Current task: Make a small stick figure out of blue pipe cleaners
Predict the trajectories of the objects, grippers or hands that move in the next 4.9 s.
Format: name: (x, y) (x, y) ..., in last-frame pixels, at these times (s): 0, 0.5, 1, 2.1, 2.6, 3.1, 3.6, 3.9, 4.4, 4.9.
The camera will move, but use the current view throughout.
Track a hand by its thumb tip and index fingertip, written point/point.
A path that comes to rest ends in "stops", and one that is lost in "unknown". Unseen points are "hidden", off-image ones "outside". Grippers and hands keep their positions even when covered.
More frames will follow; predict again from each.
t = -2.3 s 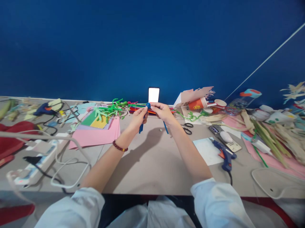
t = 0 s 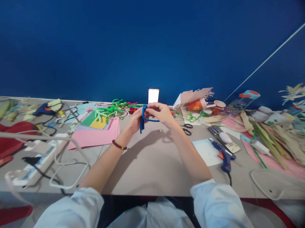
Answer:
blue pipe cleaner figure: (144, 113) (144, 114) (146, 114) (148, 110) (148, 111) (148, 111) (150, 111) (150, 107) (147, 107) (147, 107)
right hand: (147, 109)/(146, 109) (147, 109)/(148, 111) (149, 106)/(151, 111) (150, 105)/(151, 105) (149, 107)/(150, 110) (149, 107)/(150, 109) (152, 105)/(154, 108) (153, 103)/(154, 105) (148, 107)/(148, 108) (148, 107)/(149, 110)

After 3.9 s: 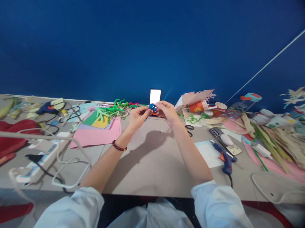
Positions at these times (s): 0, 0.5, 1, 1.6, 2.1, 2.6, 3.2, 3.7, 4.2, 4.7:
left hand: (151, 110)/(152, 112) (149, 111)/(150, 112) (149, 112)/(150, 112) (149, 111)/(150, 112) (150, 111)/(149, 112) (150, 110)/(150, 115) (150, 110)/(149, 115) (152, 111)/(151, 116) (151, 111)/(150, 118) (148, 110)/(149, 112)
right hand: (155, 103)/(156, 106) (151, 107)/(150, 109) (150, 107)/(151, 111) (151, 106)/(154, 109) (152, 107)/(154, 109) (153, 106)/(153, 107) (150, 107)/(151, 110) (152, 107)/(151, 109) (152, 108)/(153, 109) (154, 104)/(153, 106)

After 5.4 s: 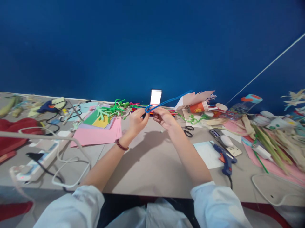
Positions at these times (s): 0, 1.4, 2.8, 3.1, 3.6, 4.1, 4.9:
left hand: (148, 112)/(149, 114) (148, 111)/(149, 111) (151, 108)/(151, 113) (149, 105)/(148, 112) (149, 107)/(146, 112) (150, 110)/(147, 115) (150, 107)/(147, 108)

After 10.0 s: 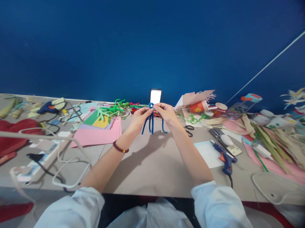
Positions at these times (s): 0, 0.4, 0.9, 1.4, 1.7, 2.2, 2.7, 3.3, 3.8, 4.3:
left hand: (153, 109)/(152, 110) (151, 108)/(151, 109) (151, 108)/(151, 113) (153, 109)/(154, 112) (154, 109)/(154, 112) (155, 113)/(155, 116) (157, 113)/(155, 116) (151, 108)/(151, 112) (150, 110)/(150, 115) (152, 108)/(153, 114)
right hand: (153, 106)/(154, 108) (152, 107)/(153, 107) (152, 108)/(152, 110) (153, 107)/(154, 109) (155, 107)/(155, 109) (158, 112)/(157, 113) (158, 111)/(157, 112) (154, 110)/(155, 107) stops

